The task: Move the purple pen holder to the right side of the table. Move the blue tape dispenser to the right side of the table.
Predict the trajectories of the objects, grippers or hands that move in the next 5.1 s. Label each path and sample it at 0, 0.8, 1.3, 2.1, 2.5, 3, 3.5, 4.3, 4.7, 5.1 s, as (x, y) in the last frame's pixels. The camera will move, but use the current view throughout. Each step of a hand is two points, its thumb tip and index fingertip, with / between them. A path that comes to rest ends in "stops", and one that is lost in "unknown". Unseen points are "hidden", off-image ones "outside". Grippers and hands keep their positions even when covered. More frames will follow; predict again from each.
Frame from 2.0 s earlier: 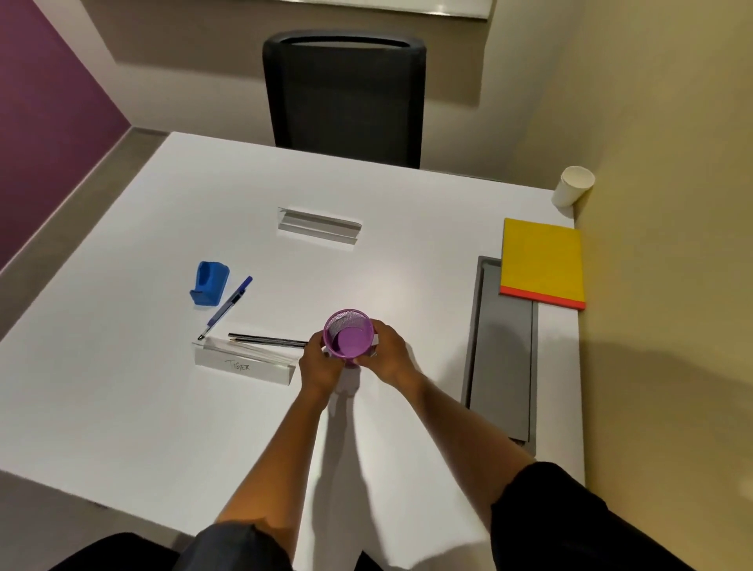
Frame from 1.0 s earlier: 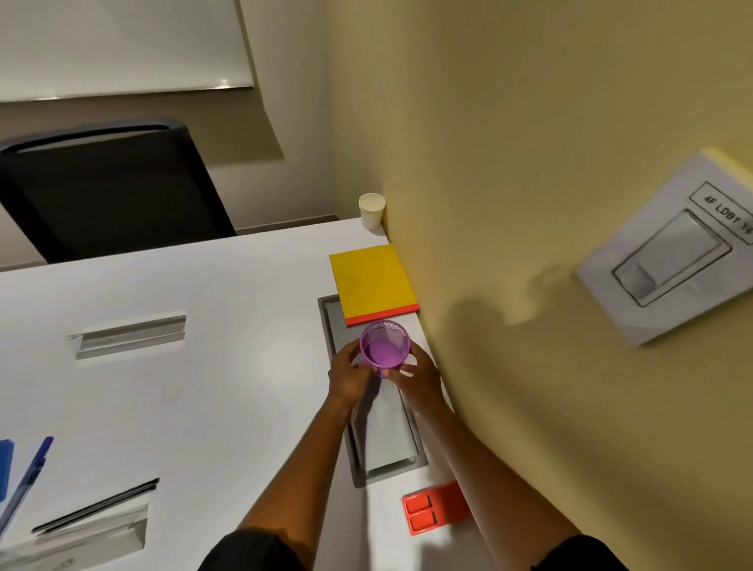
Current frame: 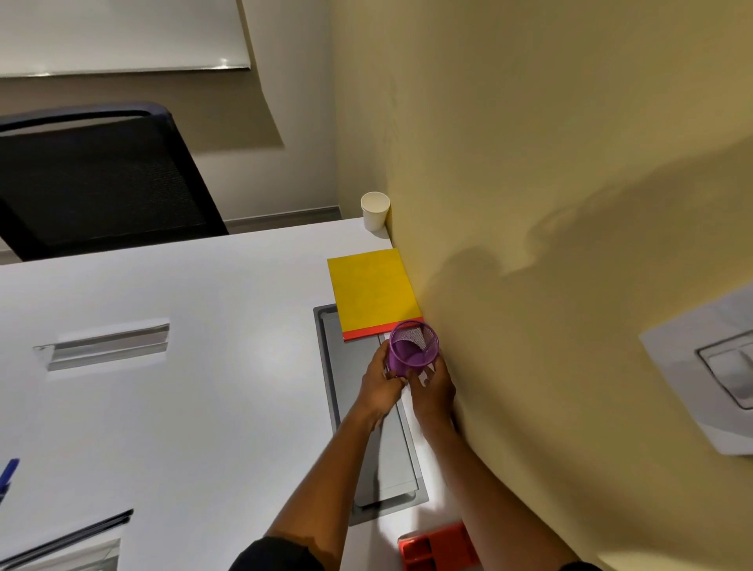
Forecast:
blue tape dispenser: outside outside outside outside outside outside outside (38, 465) (191, 456) (333, 460)
left hand: (410, 383)/(398, 341) (244, 490)/(197, 455) outside outside outside outside outside outside outside outside
right hand: (405, 372)/(429, 349) (273, 463)/(303, 397) outside/(27, 566) outside outside outside outside (36, 498)/(29, 452) (190, 491)/(191, 442) (330, 495)/(335, 431)

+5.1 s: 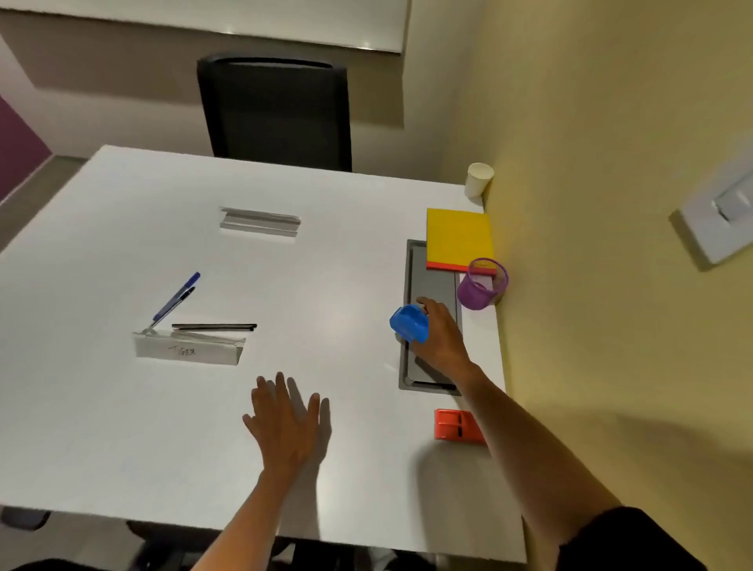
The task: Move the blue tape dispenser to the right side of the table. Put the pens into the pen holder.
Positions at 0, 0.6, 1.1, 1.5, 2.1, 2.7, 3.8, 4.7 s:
blue tape dispenser: (409, 324) (480, 344) stops
left hand: (316, 393)/(281, 379) (413, 386)/(389, 356) (402, 376)/(382, 346) (402, 374)/(379, 346) (396, 371)/(375, 339) (320, 348)/(295, 315) (231, 401)/(195, 388) (234, 395)/(194, 385)
right hand: (403, 342)/(418, 302) (469, 357)/(494, 333) (471, 357)/(497, 334) (467, 359)/(492, 333) (466, 340)/(494, 319) (360, 314)/(378, 275) (232, 325)/(224, 307) (246, 309)/(237, 310)

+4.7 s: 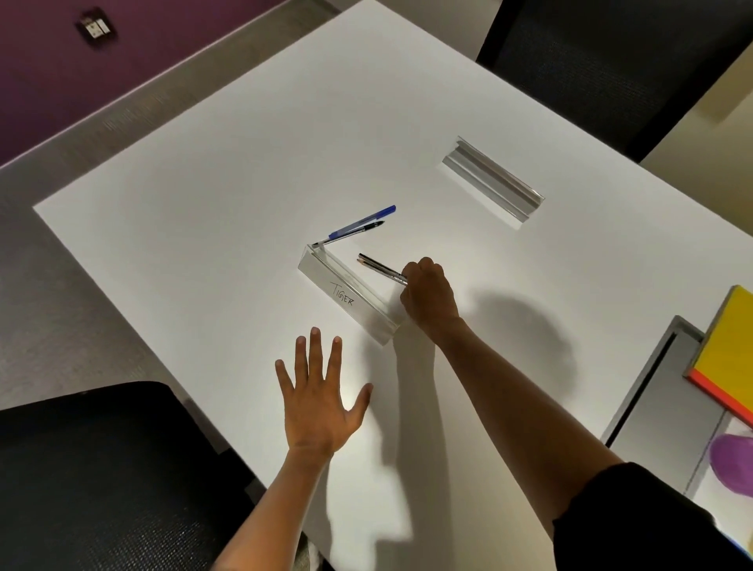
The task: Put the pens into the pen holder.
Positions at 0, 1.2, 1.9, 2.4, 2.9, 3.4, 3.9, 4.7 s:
pair of black pencils: (389, 272) (450, 390) (331, 406) (304, 376) (309, 375) (309, 376) (312, 382) (354, 439)
pair of blue and black pens: (359, 226) (359, 226) (359, 226) (359, 226) (355, 228) (363, 247) (410, 284) (483, 385)
left hand: (365, 384)/(332, 342) (429, 362)/(464, 379) (296, 367)/(354, 375) (258, 346)/(323, 347) (268, 345)/(330, 349) (264, 345)/(328, 347) (271, 351)/(329, 356) (341, 391)/(378, 406)
right hand: (424, 288)/(412, 280) (468, 419)/(457, 406) (420, 362)/(415, 345) (387, 266)/(384, 249) (362, 245)/(353, 233) (389, 255)/(382, 247) (423, 320)/(430, 307) (487, 382)/(482, 385)

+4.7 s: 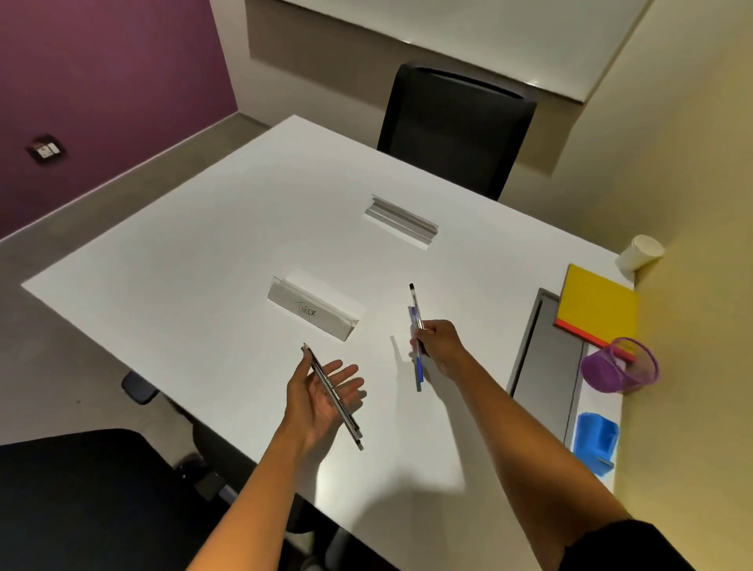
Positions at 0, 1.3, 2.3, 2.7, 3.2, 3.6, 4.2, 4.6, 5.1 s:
pair of black pencils: (333, 396) (506, 402) (590, 351) (598, 339) (608, 352) (621, 373) (655, 352) (716, 332) (665, 349)
pair of blue and black pens: (416, 339) (525, 397) (636, 378) (631, 371) (628, 371) stops
left hand: (318, 350)/(347, 366) (523, 372)/(524, 381) (591, 338)/(598, 335) (600, 333)/(605, 326) (606, 341)/(617, 335) (618, 352)/(631, 350) (630, 318)/(623, 326) (611, 336)/(586, 299) (575, 332)/(555, 299)
right hand: (420, 338)/(416, 339) (518, 400)/(516, 400) (640, 372)/(633, 377) (647, 368)/(632, 371) (657, 362)/(653, 362) (595, 360)/(606, 348) (645, 336)/(647, 333) (715, 322)/(715, 321) (663, 346)/(664, 345)

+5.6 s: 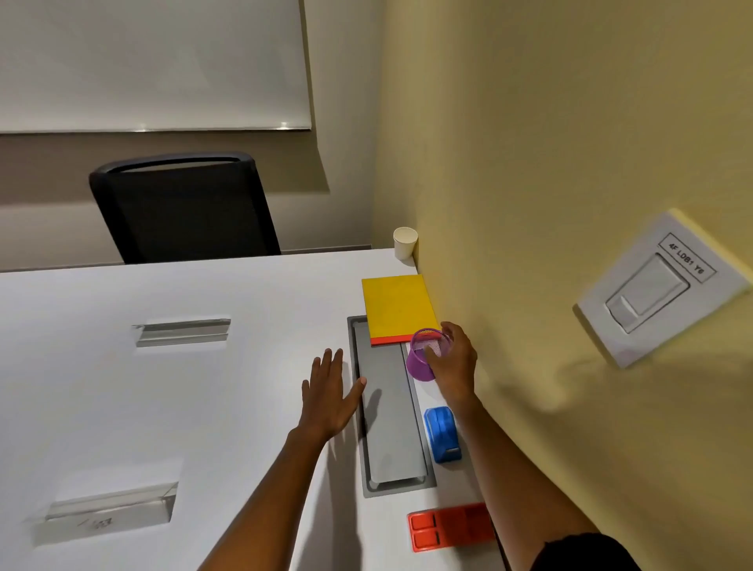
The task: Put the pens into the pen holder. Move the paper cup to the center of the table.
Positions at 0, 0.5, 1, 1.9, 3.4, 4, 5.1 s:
pair of black pencils: (437, 344) (437, 353) (438, 361) stops
left hand: (362, 376)/(336, 347) (344, 432)/(317, 388) (316, 561)/(282, 498) outside unknown
right hand: (423, 353)/(443, 326) (386, 409)/(415, 369) (353, 548)/(383, 460) outside unknown

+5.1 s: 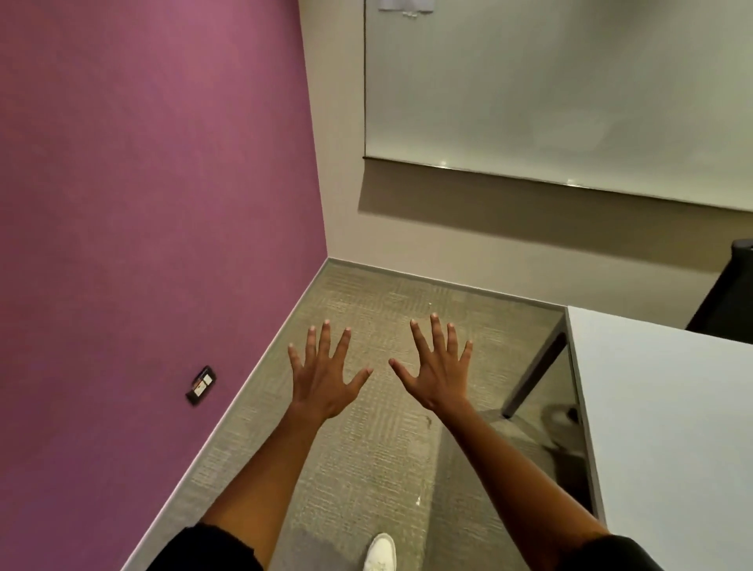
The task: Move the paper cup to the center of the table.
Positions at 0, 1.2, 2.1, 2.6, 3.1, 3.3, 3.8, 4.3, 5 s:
left hand: (369, 367)/(345, 326) (501, 191)/(507, 179) (668, 176)/(682, 172) outside outside outside outside outside outside
right hand: (393, 360)/(417, 323) (517, 200)/(546, 197) (687, 184)/(722, 187) outside outside outside outside outside outside

